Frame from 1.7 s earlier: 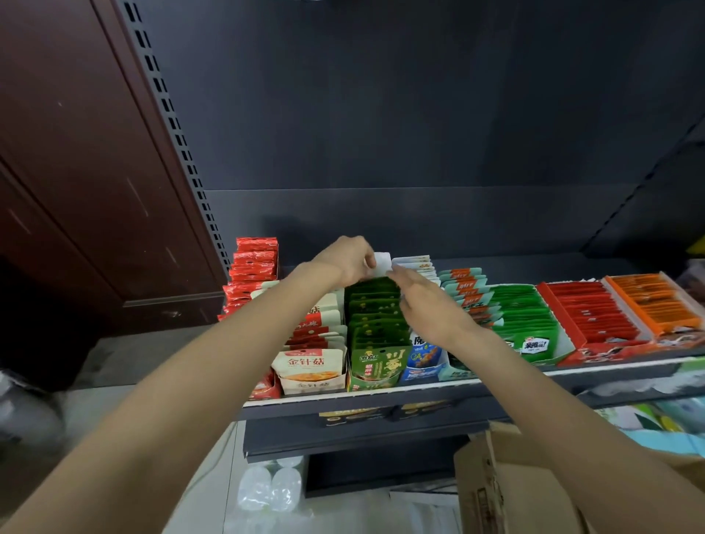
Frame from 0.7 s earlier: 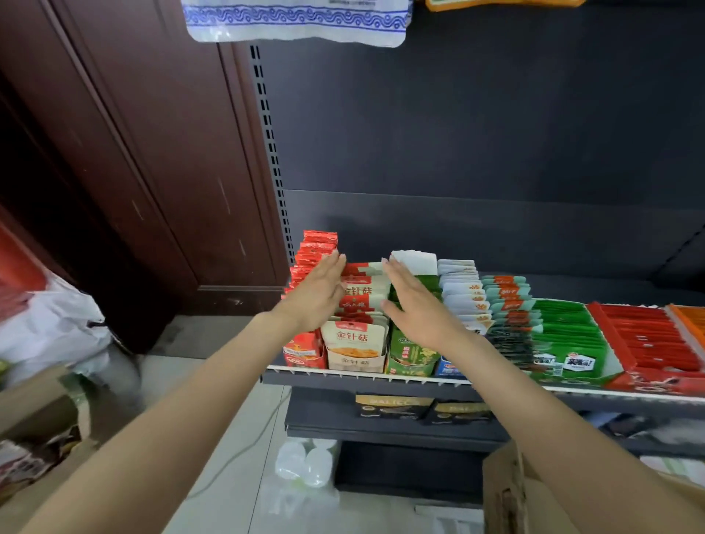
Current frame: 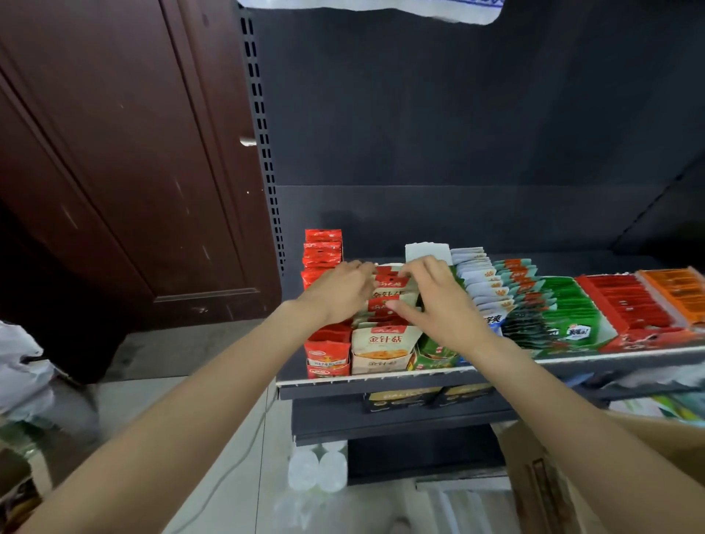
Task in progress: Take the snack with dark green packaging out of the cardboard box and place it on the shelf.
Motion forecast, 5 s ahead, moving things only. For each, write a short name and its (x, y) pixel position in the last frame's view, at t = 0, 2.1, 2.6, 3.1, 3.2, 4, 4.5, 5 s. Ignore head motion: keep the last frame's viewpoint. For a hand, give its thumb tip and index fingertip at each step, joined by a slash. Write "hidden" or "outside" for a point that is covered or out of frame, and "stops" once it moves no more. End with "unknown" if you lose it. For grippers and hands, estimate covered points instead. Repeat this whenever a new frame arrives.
left hand: (377, 280)/(371, 279) (376, 274)/(376, 274) (374, 276)/(385, 263) (376, 300)/(388, 293) (381, 303)/(385, 304) (344, 279)/(358, 267) (358, 284)/(366, 283) (372, 295)/(363, 277)
right hand: (387, 300)/(395, 271) (360, 341)/(358, 340) (387, 324)/(392, 291) (401, 331)/(387, 316) (401, 330)/(388, 317) (374, 327)/(378, 271) (394, 271)/(386, 262) (390, 283)/(380, 264)

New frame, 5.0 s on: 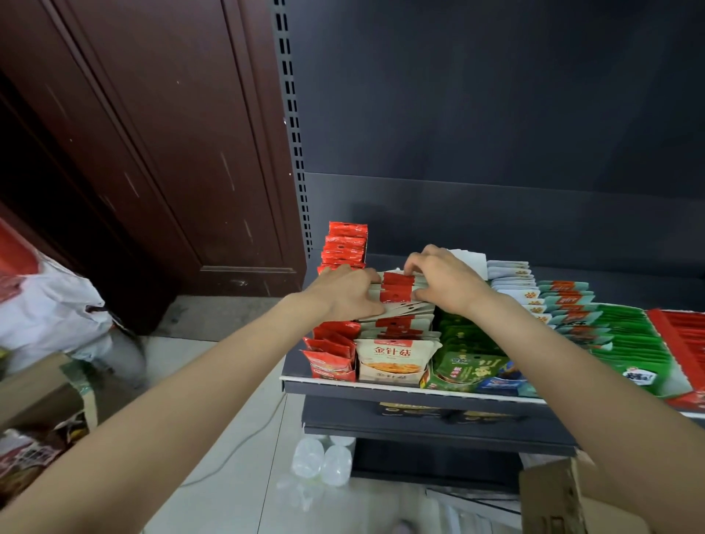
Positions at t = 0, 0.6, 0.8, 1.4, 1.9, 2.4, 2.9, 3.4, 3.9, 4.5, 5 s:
row of cream and red enoki snack packets: (397, 324) (398, 326) (401, 328) (401, 326) (398, 318) (400, 319) (398, 315) (407, 319) (412, 310) (402, 309) (398, 311)
left hand: (387, 303)/(382, 280) (394, 303)/(385, 302) (394, 350)/(386, 299) (387, 329)/(381, 292) (391, 320)/(385, 298) (391, 323)/(388, 300) (387, 319)/(388, 289) (380, 316)/(397, 254) (405, 320)/(395, 251) (392, 290)/(380, 241) (390, 291)/(385, 264)
right hand: (409, 292)/(402, 269) (402, 287)/(405, 279) (407, 287)/(408, 287) (406, 282)/(398, 279) (395, 282)/(395, 272) (403, 289)/(402, 275) (401, 279)/(411, 282) (422, 269)/(405, 238) (421, 254)/(407, 259) (439, 255)/(435, 233) (404, 315)/(407, 269)

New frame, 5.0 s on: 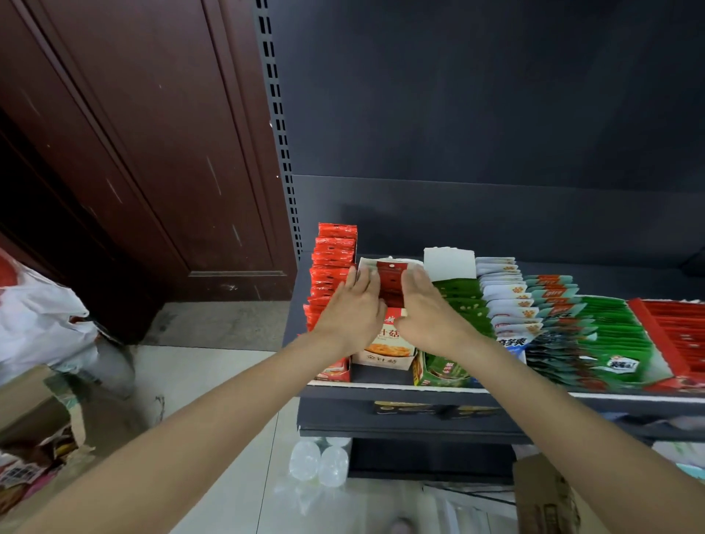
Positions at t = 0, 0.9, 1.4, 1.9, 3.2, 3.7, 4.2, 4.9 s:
left hand: (381, 291)/(376, 264) (382, 269)/(378, 260) (382, 277)/(378, 255) (378, 299)/(374, 266) (377, 335)/(371, 262) (376, 335)/(373, 272) (400, 310)/(384, 252) (382, 288)/(378, 254)
right hand: (395, 314)/(397, 268) (378, 351)/(375, 344) (381, 345)/(383, 343) (399, 308)/(402, 293) (390, 330)/(407, 268) (387, 329)/(400, 267) (380, 324)/(399, 253) (388, 331)/(404, 258)

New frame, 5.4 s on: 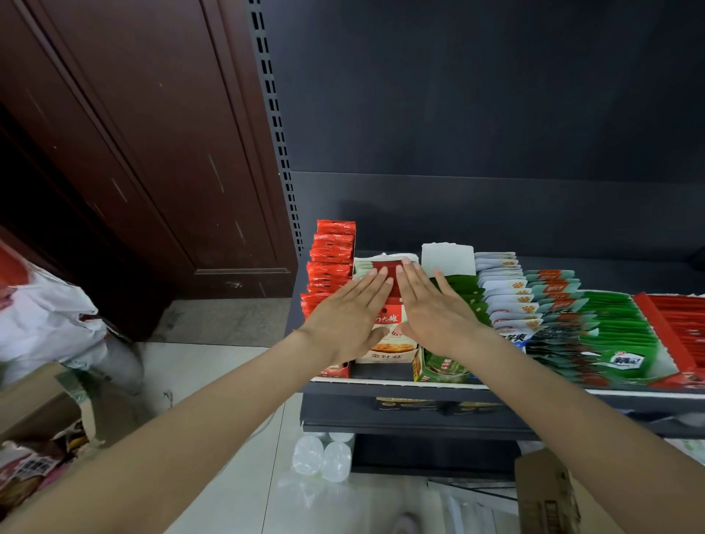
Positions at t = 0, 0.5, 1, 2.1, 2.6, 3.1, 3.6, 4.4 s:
row of cream and red enoki snack packets: (391, 308) (388, 309) (388, 309) (389, 308) (374, 307) stops
box of red snack packets: (328, 277) (328, 277) (328, 277) (328, 277) (328, 277) (330, 299) (333, 298) (317, 297)
left hand: (389, 320)/(390, 269) (375, 317)/(375, 250) (376, 317)/(376, 257) (380, 325)/(382, 270) (291, 302)/(296, 292) (310, 346)/(305, 319) (311, 353)/(319, 339) (305, 302)/(312, 283)
right hand: (391, 316)/(398, 259) (392, 316)/(398, 256) (385, 322)/(394, 251) (390, 331)/(395, 265) (310, 334)/(323, 275) (326, 369)/(344, 370) (329, 348)/(347, 356) (302, 363)/(330, 288)

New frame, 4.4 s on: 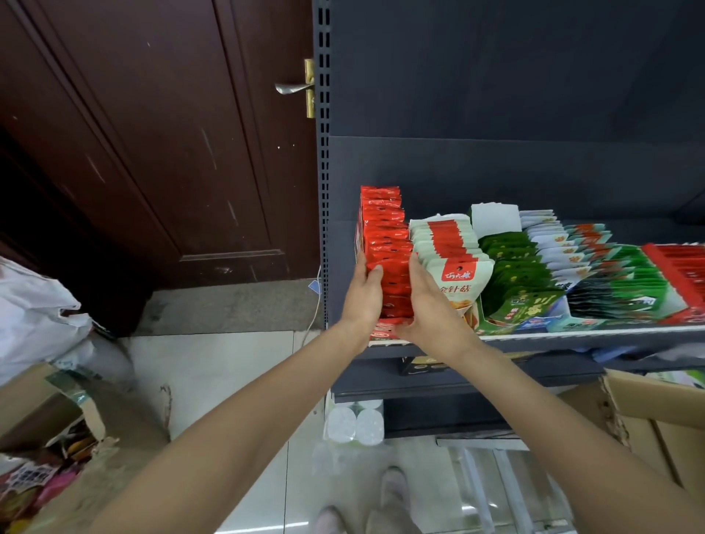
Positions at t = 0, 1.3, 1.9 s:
left hand: (379, 263)/(378, 246) (388, 227)/(379, 221) (384, 237)/(383, 263)
right hand: (383, 323)/(404, 247) (388, 218)/(386, 195) (416, 231)/(419, 208)

